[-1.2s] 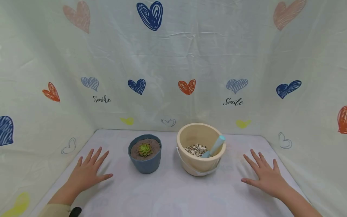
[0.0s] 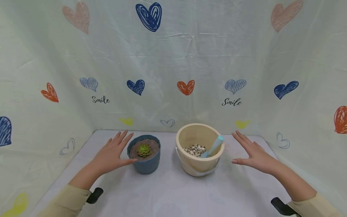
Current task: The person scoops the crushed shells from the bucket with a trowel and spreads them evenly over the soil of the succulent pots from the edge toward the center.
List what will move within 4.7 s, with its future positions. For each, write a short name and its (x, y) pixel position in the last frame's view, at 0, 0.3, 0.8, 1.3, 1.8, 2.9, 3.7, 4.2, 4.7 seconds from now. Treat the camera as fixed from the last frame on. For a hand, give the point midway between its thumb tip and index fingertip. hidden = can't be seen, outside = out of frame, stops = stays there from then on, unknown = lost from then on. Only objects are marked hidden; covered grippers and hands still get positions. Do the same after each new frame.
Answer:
light blue trowel: (213, 148) (213, 148) (213, 148) (213, 148) (211, 147) (212, 142) (208, 143) (206, 143) (202, 144)
left hand: (131, 148) (144, 146) (166, 144) (178, 142) (181, 142) stops
right hand: (232, 147) (226, 142) (216, 140) (212, 143) (211, 145) (216, 138) (212, 142) (209, 141) (208, 142)

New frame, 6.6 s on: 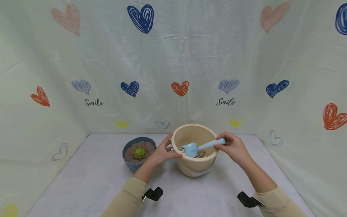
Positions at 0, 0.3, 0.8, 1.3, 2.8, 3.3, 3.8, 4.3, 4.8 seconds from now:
light blue trowel: (202, 147) (203, 148) (204, 143) (200, 136) (146, 144) (144, 143) stops
left hand: (175, 144) (175, 144) (168, 143) (145, 140) (128, 152) (128, 152) (129, 152) stops
right hand: (214, 144) (217, 144) (219, 140) (217, 133) (155, 136) (151, 134) (149, 134) stops

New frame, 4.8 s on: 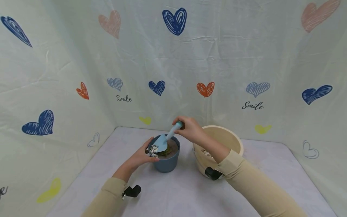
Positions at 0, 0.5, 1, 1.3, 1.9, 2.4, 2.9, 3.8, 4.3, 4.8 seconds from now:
light blue trowel: (167, 138) (168, 138) (169, 138) (170, 138) (169, 140) (170, 142) (196, 136) (225, 145) (220, 147) (219, 148)
left hand: (154, 148) (154, 149) (156, 151) (156, 151) (156, 151) (156, 151) (162, 142) (201, 149) (201, 147) (199, 147)
right hand: (171, 130) (171, 130) (172, 131) (173, 131) (173, 133) (175, 136) (207, 130) (233, 140) (226, 144) (227, 149)

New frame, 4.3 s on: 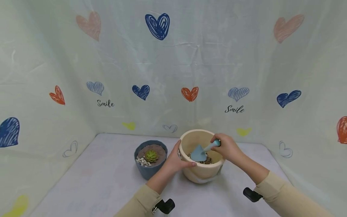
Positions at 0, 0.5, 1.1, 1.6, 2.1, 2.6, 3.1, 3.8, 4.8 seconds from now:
light blue trowel: (205, 150) (204, 151) (205, 154) (206, 154) (207, 154) (207, 153) (208, 152) (213, 151) (196, 140)
right hand: (211, 147) (212, 152) (212, 154) (212, 151) (214, 149) (218, 146) (223, 145) (229, 144) (213, 132)

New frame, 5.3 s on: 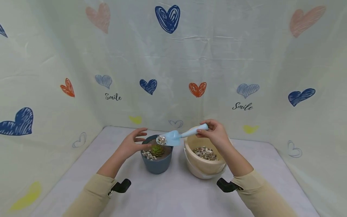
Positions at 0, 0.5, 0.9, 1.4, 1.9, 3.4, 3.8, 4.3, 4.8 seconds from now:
light blue trowel: (182, 136) (168, 139) (165, 138) (162, 136) (163, 136) (166, 137) (164, 140) (169, 137) (194, 132)
left hand: (147, 137) (142, 144) (145, 147) (148, 147) (149, 148) (151, 150) (151, 150) (151, 150) (158, 140)
right hand: (197, 128) (180, 129) (174, 127) (169, 125) (167, 125) (168, 127) (168, 130) (174, 129) (205, 124)

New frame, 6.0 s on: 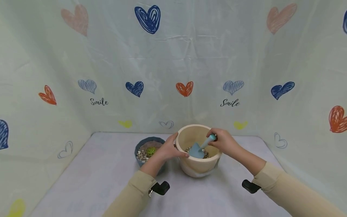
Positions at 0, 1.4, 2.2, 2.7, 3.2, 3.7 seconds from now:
light blue trowel: (203, 146) (203, 150) (203, 147) (205, 147) (208, 145) (210, 142)
right hand: (207, 142) (208, 148) (211, 142) (215, 140) (220, 138) (225, 134)

